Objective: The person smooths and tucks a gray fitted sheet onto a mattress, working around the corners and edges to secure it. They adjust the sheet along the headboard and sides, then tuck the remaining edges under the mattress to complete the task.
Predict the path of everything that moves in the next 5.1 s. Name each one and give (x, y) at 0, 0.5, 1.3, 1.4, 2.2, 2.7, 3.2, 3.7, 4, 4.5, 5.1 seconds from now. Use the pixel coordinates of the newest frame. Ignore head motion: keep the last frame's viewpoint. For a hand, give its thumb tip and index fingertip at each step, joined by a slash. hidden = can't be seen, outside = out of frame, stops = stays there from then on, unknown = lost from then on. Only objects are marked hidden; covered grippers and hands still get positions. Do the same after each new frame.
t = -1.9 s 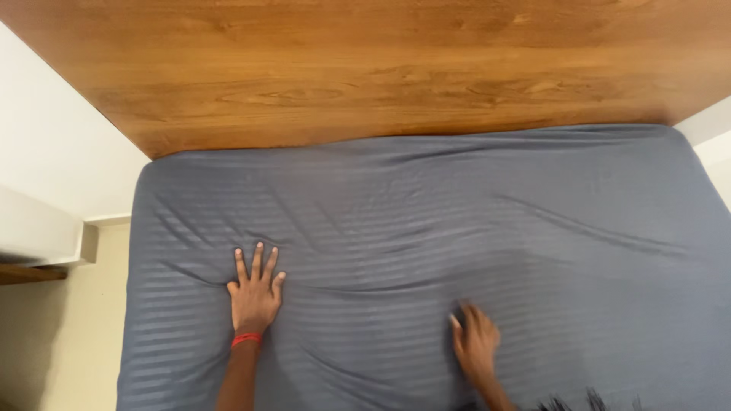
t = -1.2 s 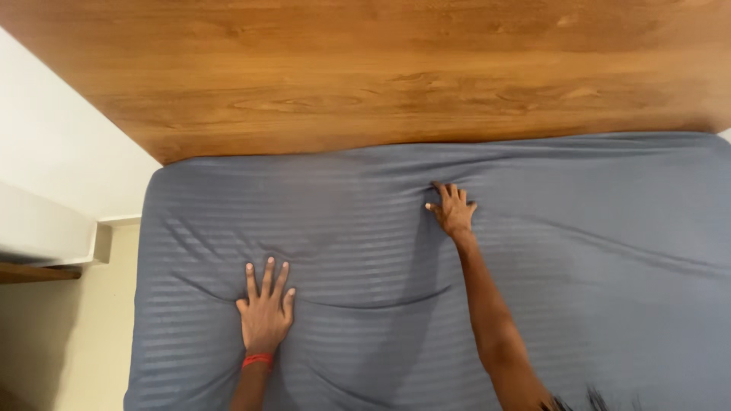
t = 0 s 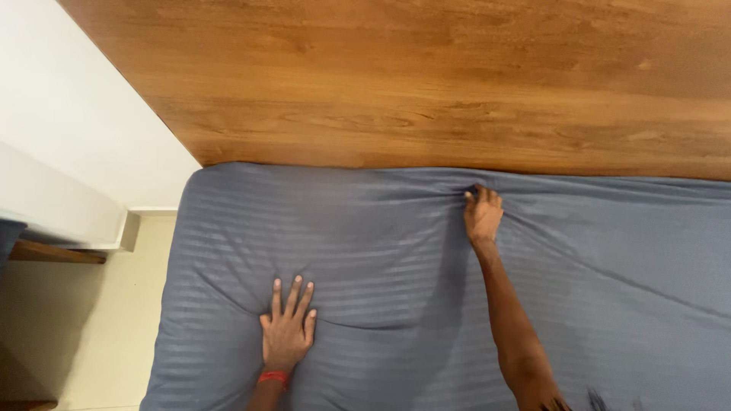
gray striped fitted sheet: (440, 295) (440, 280) (434, 252) (435, 251) (407, 241) (417, 242) (408, 243) (410, 243) (429, 263) (428, 275) (481, 255)
left hand: (312, 310)/(309, 283) (311, 306)/(307, 279) (309, 304)/(306, 277) (310, 306)/(305, 279) (228, 175)/(219, 158) (228, 169)/(222, 165) (243, 183)/(238, 171) (250, 181)/(235, 159) (243, 192)/(217, 169) (206, 167)/(195, 182) (200, 155)/(192, 164)
right hand: (469, 194)/(477, 186) (445, 187)/(454, 176) (440, 180)/(456, 164) (439, 179)/(457, 162) (439, 187)/(457, 174) (435, 187)/(455, 171) (437, 187)/(453, 175) (444, 191)/(460, 181) (440, 199)/(457, 185) (423, 193)/(431, 177) (365, 172)/(365, 161)

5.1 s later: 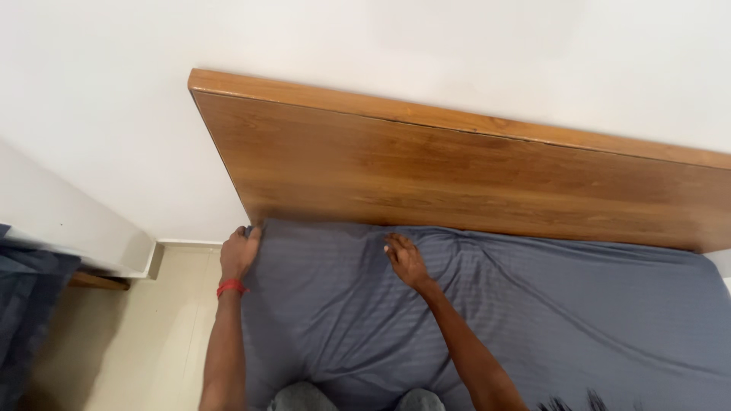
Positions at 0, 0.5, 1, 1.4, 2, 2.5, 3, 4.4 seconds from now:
gray striped fitted sheet: (474, 322) (481, 332) (462, 336) (457, 337) (454, 332) (451, 336) (433, 329) (434, 323)
left hand: (258, 228)/(245, 231) (294, 336)/(275, 323) (311, 363)/(295, 351) (310, 361)/(296, 350) (311, 365)/(296, 352) (311, 365)/(295, 350) (311, 363)/(294, 349) (244, 264)/(245, 257)
right hand: (386, 248)/(385, 237) (367, 244)/(366, 235) (385, 272)/(381, 262) (396, 237)/(391, 203) (402, 208)/(389, 208) (401, 225)/(396, 225) (346, 224)/(337, 200) (294, 245)/(302, 253)

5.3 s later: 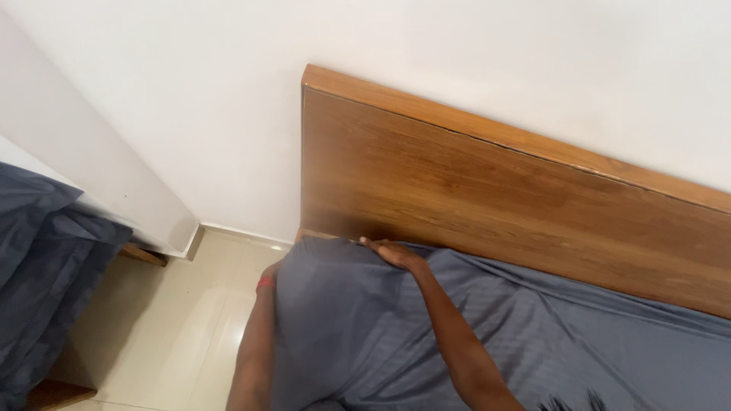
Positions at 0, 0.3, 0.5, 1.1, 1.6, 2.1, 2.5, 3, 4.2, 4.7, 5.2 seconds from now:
gray striped fitted sheet: (480, 340) (474, 330) (462, 324) (466, 330) (466, 327) (473, 334) (468, 338) (455, 344) (520, 399) (509, 391) (519, 378)
left hand: (293, 248)/(298, 257) (280, 224)/(289, 233) (291, 225)/(298, 222) (291, 227)/(299, 240) (323, 243)/(306, 223) (321, 236)/(299, 224) (323, 234)/(299, 218) (315, 301)/(311, 275) (451, 284)/(448, 274) (449, 283)/(446, 275) (466, 288)/(460, 277)
right hand: (363, 239)/(368, 242) (377, 233)/(383, 234) (376, 235)/(381, 229) (408, 254)/(409, 245) (412, 255)/(412, 246) (416, 266)/(418, 249) (413, 267)/(416, 250) (407, 266)/(411, 250) (524, 348)/(538, 327) (524, 337)/(540, 320) (522, 337)/(539, 321)

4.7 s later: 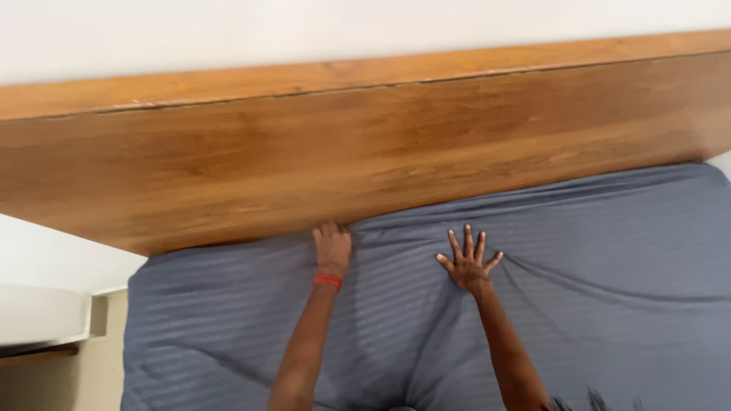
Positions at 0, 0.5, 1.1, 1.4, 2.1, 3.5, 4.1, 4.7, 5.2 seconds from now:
gray striped fitted sheet: (434, 314) (430, 301) (445, 301) (443, 300) (429, 304) (441, 312) (432, 314) (424, 312) (417, 311)
left hand: (345, 237)/(340, 230) (353, 237)/(345, 228) (346, 214)/(342, 214) (360, 241)/(360, 226) (378, 230)/(369, 228) (399, 259)/(399, 258) (402, 268)/(400, 268) (396, 263)/(393, 260) (399, 262)/(395, 263)
right hand: (438, 255)/(451, 231) (436, 256)/(450, 233) (443, 250)/(453, 228) (452, 238)/(452, 222) (444, 218)/(444, 213) (439, 225)/(439, 222) (383, 242)/(383, 240) (417, 178)/(416, 171) (370, 241)/(368, 239)

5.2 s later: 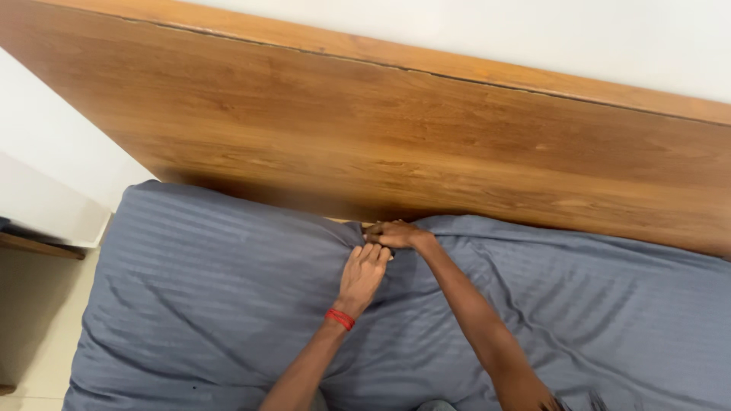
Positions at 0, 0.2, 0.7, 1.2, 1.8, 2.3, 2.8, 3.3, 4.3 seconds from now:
gray striped fitted sheet: (394, 314) (397, 319) (393, 318) (392, 316) (392, 313) (384, 302) (368, 295) (359, 296) (368, 292)
left hand: (388, 260)/(384, 259) (389, 267)/(388, 265) (307, 212)/(297, 216) (315, 226)/(304, 235) (317, 228)/(307, 233) (285, 205)/(282, 213) (219, 195)/(213, 201) (185, 199)/(182, 211) (155, 213)/(168, 223)
right hand: (369, 236)/(369, 235) (375, 239)/(378, 239) (376, 229)/(386, 234) (382, 224)/(371, 220) (363, 212)/(364, 219) (359, 216)/(359, 217) (365, 217)/(370, 214) (381, 228)/(388, 232) (378, 218)/(384, 216)

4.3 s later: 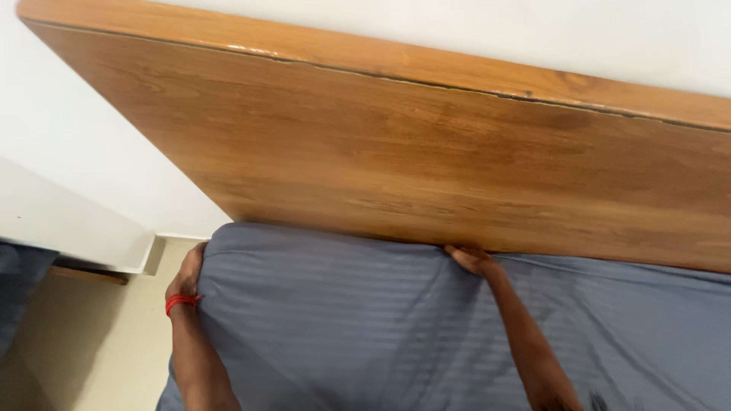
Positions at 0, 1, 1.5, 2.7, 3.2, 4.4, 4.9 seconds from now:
gray striped fitted sheet: (440, 331) (411, 329) (411, 332) outside outside outside outside
left hand: (202, 241)/(213, 250) (205, 221)/(203, 222) (258, 246)/(253, 231) outside outside (553, 324)/(546, 296) (588, 347)/(601, 338)
right hand: (443, 245)/(446, 242) (451, 251)/(455, 256) (453, 249)/(456, 247) (393, 400)/(386, 364) (401, 391)/(395, 353) (589, 332)/(601, 316) (585, 337)/(591, 315)

